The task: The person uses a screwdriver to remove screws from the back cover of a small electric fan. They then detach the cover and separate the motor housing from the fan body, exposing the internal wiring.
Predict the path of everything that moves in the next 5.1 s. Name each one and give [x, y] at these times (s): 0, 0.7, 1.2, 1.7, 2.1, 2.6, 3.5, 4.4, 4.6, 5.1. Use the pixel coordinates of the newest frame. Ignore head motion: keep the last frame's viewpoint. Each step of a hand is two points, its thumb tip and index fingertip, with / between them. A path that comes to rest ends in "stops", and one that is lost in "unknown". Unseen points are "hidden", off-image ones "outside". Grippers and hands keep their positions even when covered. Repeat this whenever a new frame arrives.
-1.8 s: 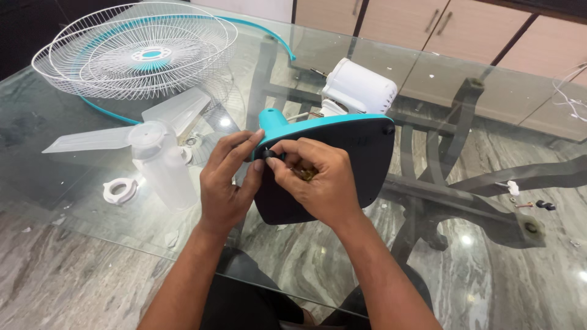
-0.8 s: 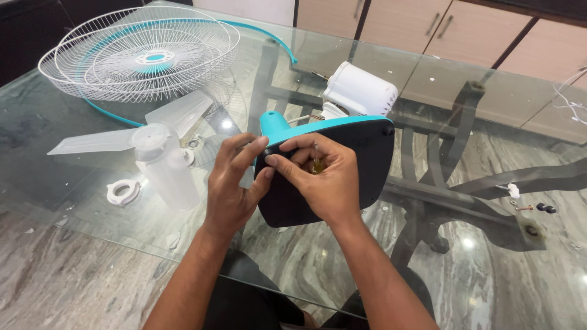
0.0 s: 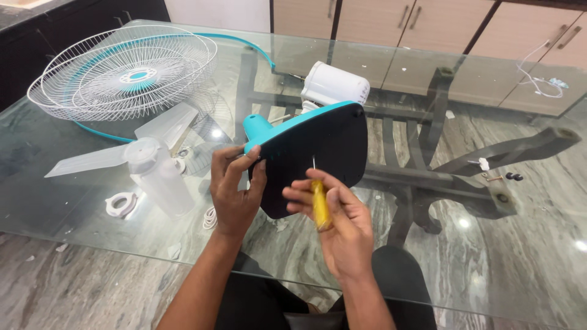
yellow-handled screwdriver: [319, 197] [300, 190] [297, 192] [294, 192] [284, 186] [279, 183] [274, 181] [270, 181] [282, 181] [276, 184]
right hand: [331, 188]/[310, 172] [283, 184]/[290, 174] [280, 187]/[285, 178] [277, 188]/[284, 178] [268, 191]/[288, 182] [268, 190]/[289, 189] [267, 187]/[281, 180] [261, 187]/[277, 180] [267, 183]/[286, 169] [260, 183]/[278, 170]

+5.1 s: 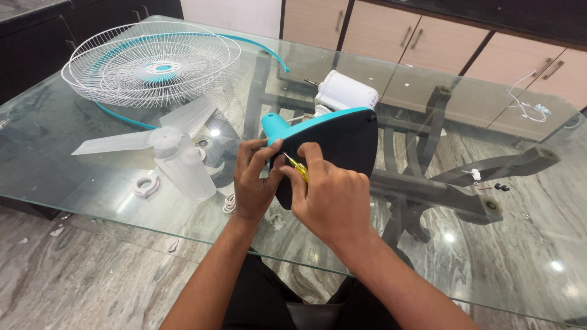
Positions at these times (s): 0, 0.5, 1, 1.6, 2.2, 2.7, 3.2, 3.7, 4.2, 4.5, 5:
yellow-handled screwdriver: [301, 170] [300, 171] [293, 162] [293, 170] [294, 159] [292, 163] [291, 161] [292, 163] [292, 160] stops
right hand: [287, 168]/[304, 158] [287, 176]/[309, 174] [289, 172]/[296, 160] [294, 179]/[293, 153] [289, 169]/[300, 154] [295, 175]/[300, 170] [291, 173]/[294, 161] [289, 173]/[295, 168] [292, 169]/[298, 168] [292, 161]/[295, 159] [288, 171]/[291, 161]

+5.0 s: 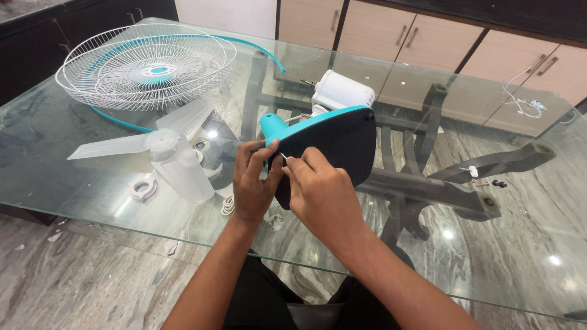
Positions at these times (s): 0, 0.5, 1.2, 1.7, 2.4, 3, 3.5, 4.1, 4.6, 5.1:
yellow-handled screwdriver: [285, 159] [304, 168] [283, 158] [395, 194] [438, 208] [565, 230] [537, 187] [512, 179] [437, 173] [430, 178]
left hand: [281, 157]/[275, 141] [279, 155]/[272, 140] [276, 156]/[271, 141] [280, 155]/[270, 135] [403, 185]/[402, 165] [466, 213]/[469, 201] [466, 213]/[468, 202] [456, 211]/[462, 200] [415, 173]/[416, 170] [412, 176]/[415, 177]
right hand: [286, 172]/[288, 162] [285, 161]/[291, 166] [287, 156]/[289, 170] [381, 186]/[384, 196] [427, 198]/[422, 206] [555, 223]/[556, 221] [532, 188]/[534, 182] [513, 185]/[511, 183] [421, 173]/[420, 169] [416, 178]/[414, 172]

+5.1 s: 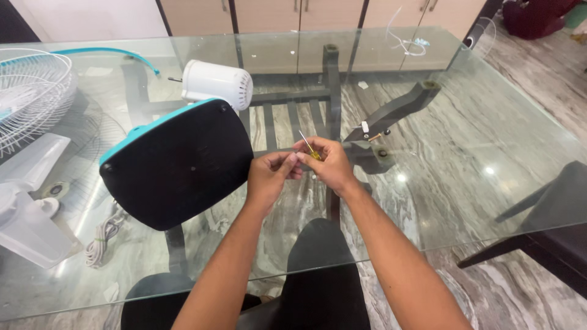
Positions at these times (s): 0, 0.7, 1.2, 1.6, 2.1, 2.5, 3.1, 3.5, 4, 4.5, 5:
yellow-handled screwdriver: [313, 151] [303, 150] [308, 151] [309, 149] [308, 150] [308, 154] [306, 156] [292, 169] [187, 230] [178, 231] [177, 227]
small black rubber foot: hidden hidden hidden hidden [300, 154] [298, 154] [296, 155] [282, 168] [180, 229] [175, 233] [174, 230]
left hand: [294, 155]/[300, 154] [289, 152]/[291, 154] [291, 155]/[292, 158] [292, 154]/[294, 158] [292, 152]/[295, 156] [290, 155]/[295, 159] [286, 152]/[281, 146] [78, 207]/[86, 220] [148, 236]/[120, 240] [152, 236]/[134, 245] [154, 231]/[139, 208]
right hand: [300, 155]/[297, 149] [295, 155]/[289, 152] [295, 155]/[291, 151] [298, 152]/[294, 152] [299, 153]/[295, 153] [297, 159]/[294, 156] [294, 159]/[295, 157] [275, 174]/[273, 167] [173, 239]/[171, 229] stops

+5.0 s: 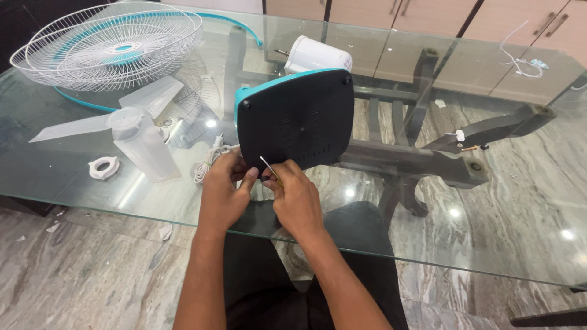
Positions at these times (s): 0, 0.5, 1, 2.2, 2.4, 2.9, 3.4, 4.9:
teal and black fan base with white motor: [295, 121] [297, 121] [296, 120] [298, 125] [294, 124] [293, 124] [294, 122] [304, 111]
yellow-handled screwdriver: [274, 173] [275, 175] [275, 173] [301, 168] [299, 173] [293, 193] [296, 201] [304, 183]
left hand: [256, 170]/[248, 147] [256, 170]/[253, 154] [258, 172]/[252, 156] [261, 180]/[253, 157] [259, 178]/[250, 155] [258, 178]/[251, 156] [259, 176]/[248, 154] [275, 163]/[260, 143]
right hand: [269, 182]/[266, 172] [268, 181]/[268, 172] [268, 180]/[272, 174] [262, 182]/[293, 173] [274, 178]/[292, 159] [292, 189]/[289, 172] [274, 193]/[274, 190] [285, 180]/[289, 168]

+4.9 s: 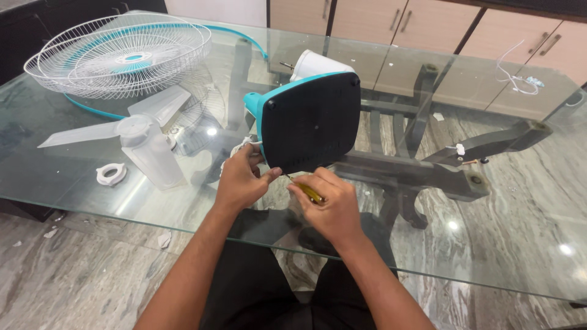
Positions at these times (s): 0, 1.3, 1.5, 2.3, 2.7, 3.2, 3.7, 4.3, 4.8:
yellow-handled screwdriver: [307, 191] [303, 190] [302, 190] [295, 185] [294, 184] [296, 188] [295, 184] [297, 187] [299, 188]

